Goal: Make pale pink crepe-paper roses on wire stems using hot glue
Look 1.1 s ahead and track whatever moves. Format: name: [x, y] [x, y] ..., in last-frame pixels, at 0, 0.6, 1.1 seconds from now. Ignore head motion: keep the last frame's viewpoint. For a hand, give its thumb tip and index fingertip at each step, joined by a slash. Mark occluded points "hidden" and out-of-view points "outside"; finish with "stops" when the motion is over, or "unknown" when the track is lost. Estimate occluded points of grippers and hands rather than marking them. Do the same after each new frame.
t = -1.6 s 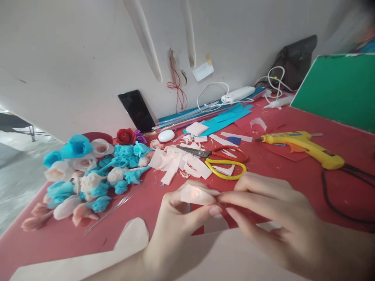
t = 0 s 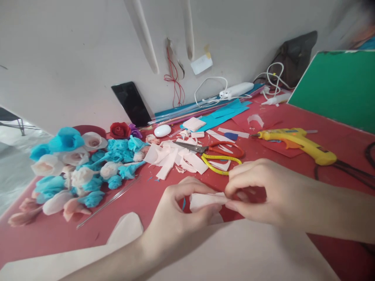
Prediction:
left hand: [221, 202]/[224, 204] [233, 215]/[228, 211] [225, 214]/[224, 213]
right hand: [228, 202]/[238, 210] [229, 208]/[249, 217] [227, 208]/[241, 218]

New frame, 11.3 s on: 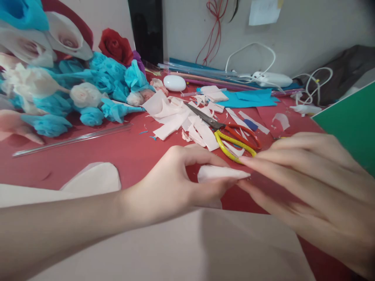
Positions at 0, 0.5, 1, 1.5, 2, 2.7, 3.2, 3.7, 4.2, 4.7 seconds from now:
left hand: [234, 180]/[235, 185] [231, 184]/[235, 184] [236, 183]/[240, 184] [239, 184]/[243, 186] [240, 181]/[242, 192] [237, 179]/[228, 202] [238, 179]/[227, 192] [232, 182]/[233, 193] [238, 181]/[225, 193] [235, 181]/[231, 189]
right hand: [249, 173]/[243, 169] [247, 178]/[237, 179] [244, 178]/[237, 177] [253, 180]/[243, 171] [261, 180]/[244, 174] [254, 185]/[246, 172] [245, 186]/[246, 157] [251, 176]/[243, 171] [240, 180]/[242, 154] [260, 171]/[262, 150]

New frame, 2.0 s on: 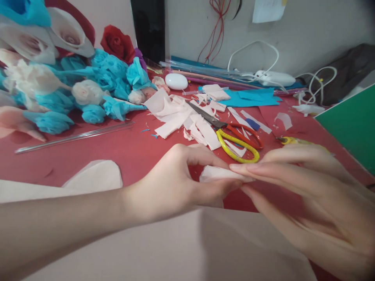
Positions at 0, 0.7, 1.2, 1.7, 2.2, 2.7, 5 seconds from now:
pale pink crepe-paper rose on wire stem: [220, 174] [218, 173] [219, 170] [219, 173] [219, 173] [219, 174] [213, 175]
left hand: [243, 180]/[244, 191] [239, 178]/[230, 200] [241, 178]/[230, 191] [234, 181]/[235, 191] [241, 180]/[227, 192] [237, 180]/[233, 188] unknown
right hand: [265, 178]/[247, 172] [257, 184]/[250, 171] [248, 185]/[249, 155] [254, 175]/[246, 170] [242, 179]/[245, 152] [263, 170]/[265, 149] [278, 133]/[271, 127]

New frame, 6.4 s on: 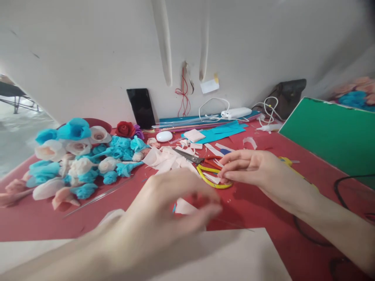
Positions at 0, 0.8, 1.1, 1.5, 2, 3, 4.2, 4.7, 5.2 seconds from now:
left hand: [209, 194]/[213, 187] [213, 172]/[219, 179] [211, 163]/[214, 172] [215, 171]/[220, 174] [206, 169]/[208, 178] [213, 173]/[212, 175] [207, 174]/[191, 184] [217, 181]/[221, 181] [206, 170]/[194, 179]
right hand: [220, 174]/[220, 167] [222, 174]/[218, 168] [215, 168]/[214, 159] [227, 171]/[221, 163] [234, 161]/[227, 157] [240, 160]/[227, 149] [231, 160]/[243, 174] [213, 169]/[218, 184] [211, 215]/[213, 215]

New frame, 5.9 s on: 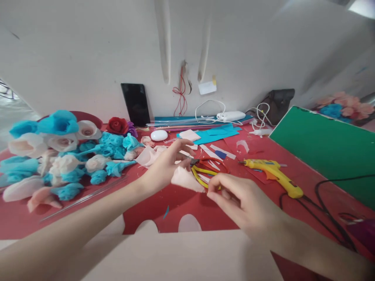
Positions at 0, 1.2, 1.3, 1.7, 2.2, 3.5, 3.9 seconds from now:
pale pink crepe-paper rose on wire stem: [186, 179] [193, 172] [196, 175] [213, 202] [215, 175] outside outside
left hand: [194, 160]/[195, 149] [207, 195]/[219, 227] [211, 200]/[217, 218] [213, 211]/[222, 211] [202, 190]/[202, 190] [143, 232]/[145, 239] [137, 226]/[143, 231]
right hand: [210, 192]/[210, 199] [202, 204]/[200, 214] [202, 209]/[197, 209] [203, 203]/[206, 206] [209, 187]/[210, 190] [217, 270]/outside [218, 266]/outside

